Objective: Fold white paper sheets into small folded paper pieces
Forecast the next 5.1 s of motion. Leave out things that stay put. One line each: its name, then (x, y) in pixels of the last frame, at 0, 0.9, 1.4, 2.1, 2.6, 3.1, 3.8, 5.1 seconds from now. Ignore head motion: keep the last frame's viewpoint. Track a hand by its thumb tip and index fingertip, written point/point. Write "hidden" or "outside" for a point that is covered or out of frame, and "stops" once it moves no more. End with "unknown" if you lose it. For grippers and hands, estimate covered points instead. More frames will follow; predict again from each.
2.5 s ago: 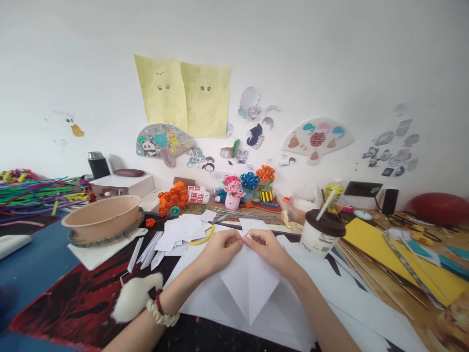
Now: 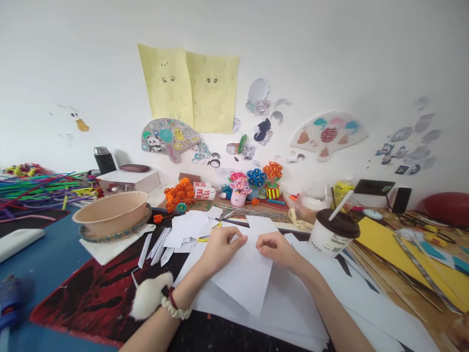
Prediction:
white paper sheet: (245, 273) (243, 255) (246, 262) (258, 261) (266, 253) (264, 243) (252, 240) (253, 283)
left hand: (246, 236)/(243, 246) (238, 228)/(239, 228) (242, 237)/(244, 239) (242, 238)/(245, 240) (241, 236)/(243, 240) (240, 230)/(240, 233) (232, 225)/(235, 220) (247, 247)/(251, 250)
right hand: (261, 251)/(263, 256) (256, 235)/(253, 237) (252, 237)/(252, 244) (260, 232)/(260, 234) (272, 226)/(272, 226) (277, 221)/(276, 220) (262, 234)/(256, 233) (250, 247)/(253, 250)

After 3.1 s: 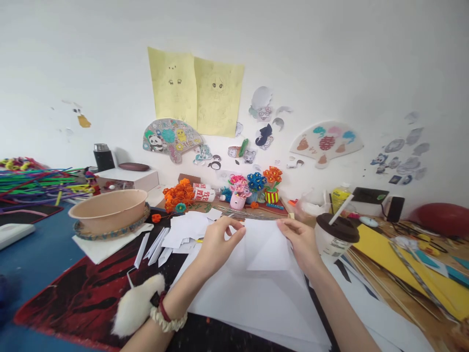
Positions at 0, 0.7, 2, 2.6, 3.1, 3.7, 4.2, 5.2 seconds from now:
white paper sheet: (267, 244) (254, 241) (255, 285) (256, 286) (255, 286) (254, 283) (249, 277) (239, 259)
left hand: (243, 230)/(243, 233) (235, 225)/(237, 220) (249, 248)/(253, 252) (251, 248)/(254, 251) (250, 248)/(254, 251) (251, 246)/(254, 250) (250, 241)/(252, 247) (233, 225)/(237, 229)
right hand: (279, 223)/(278, 222) (264, 235)/(258, 235) (253, 248)/(255, 252) (252, 247)/(255, 250) (253, 249)/(255, 252) (255, 246)/(256, 250) (258, 246)/(258, 248) (264, 244)/(266, 245)

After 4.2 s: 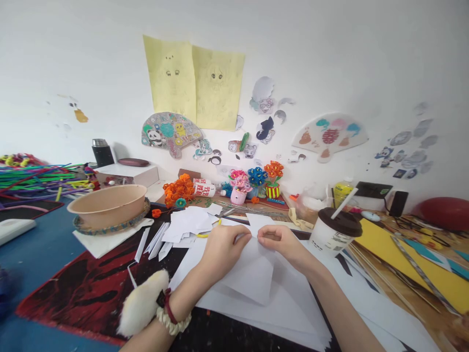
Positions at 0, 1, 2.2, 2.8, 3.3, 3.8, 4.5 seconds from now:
white paper sheet: (249, 271) (239, 253) (245, 259) (248, 261) (253, 259) (260, 255) (261, 244)
left hand: (249, 236)/(252, 241) (233, 220)/(236, 224) (240, 228)/(243, 230) (242, 234)/(245, 235) (242, 234)/(245, 235) (240, 232)/(243, 233) (239, 222)/(239, 223)
right hand: (258, 240)/(259, 242) (264, 238)/(266, 240) (252, 236)/(250, 240) (252, 237)/(252, 240) (257, 235)/(258, 239) (265, 231)/(266, 234) (270, 225)/(270, 228)

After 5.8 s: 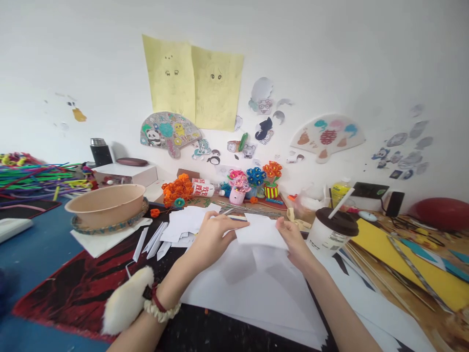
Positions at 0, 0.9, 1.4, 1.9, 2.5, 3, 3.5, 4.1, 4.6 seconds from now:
white paper sheet: (260, 233) (258, 276) (250, 284) (256, 282) (256, 280) (257, 279) (251, 272) (247, 268) (240, 262)
left hand: (237, 227)/(245, 231) (240, 227)/(246, 209) (248, 244)/(250, 245) (251, 243)/(252, 250) (255, 240)/(255, 249) (255, 237)/(255, 245) (250, 238)/(247, 243) (237, 252)/(229, 257) (234, 248)/(231, 244)
right hand: (278, 217)/(277, 236) (257, 250)/(254, 255) (253, 247)/(261, 261) (255, 246)/(253, 257) (255, 241)/(257, 252) (256, 239)/(258, 252) (257, 240)/(258, 246) (259, 250)/(259, 254) (259, 237)/(254, 232)

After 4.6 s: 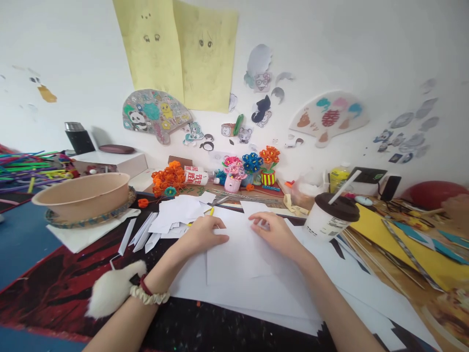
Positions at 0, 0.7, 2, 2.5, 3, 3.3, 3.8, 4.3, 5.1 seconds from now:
white paper sheet: (234, 251) (233, 249) (235, 247) (234, 249) (234, 250) (234, 250) (235, 248) (231, 244) (230, 242)
left hand: (227, 238)/(225, 234) (221, 242)/(223, 235) (223, 237)/(224, 231) (221, 239)/(225, 234) (220, 243)/(223, 237) (219, 244)/(222, 238) (218, 247)/(222, 240) (218, 232)/(219, 225) (216, 239)/(216, 233)
right hand: (254, 225)/(249, 220) (249, 226)/(249, 205) (250, 224)/(243, 215) (249, 226)/(246, 213) (250, 226)/(246, 211) (250, 226)/(247, 212) (250, 226)/(247, 212) (255, 216)/(251, 204) (245, 229)/(248, 214)

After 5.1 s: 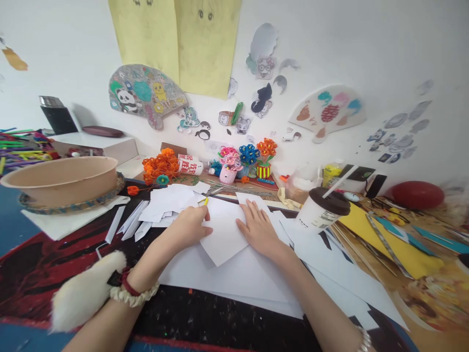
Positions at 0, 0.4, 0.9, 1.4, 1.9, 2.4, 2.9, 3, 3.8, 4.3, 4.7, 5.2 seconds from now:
white paper sheet: (222, 233) (218, 228) (213, 227) (224, 223) (233, 232) (237, 208) (245, 204) (248, 204) (239, 216) (235, 221) (233, 223) (231, 223)
white paper half-sheet: (260, 240) (253, 234) (248, 229) (248, 248) stops
left hand: (209, 229)/(208, 223) (198, 225)/(199, 218) (200, 207)/(202, 210) (209, 199)/(212, 201) (221, 210)/(227, 207) (224, 208)/(222, 209) (229, 214)/(246, 199) (235, 220)/(250, 203) (240, 215)/(235, 209) (239, 213)/(237, 216) (239, 218)/(235, 220) (237, 219)/(229, 222)
right hand: (238, 220)/(241, 206) (241, 218)/(243, 204) (258, 215)/(249, 209) (259, 216)/(251, 212) (244, 212)/(241, 209) (247, 208)/(241, 208) (254, 202)/(234, 202) (252, 203)/(237, 198) (244, 207)/(241, 218) (242, 211)/(239, 217) (241, 211)/(243, 224) (238, 214)/(244, 227)

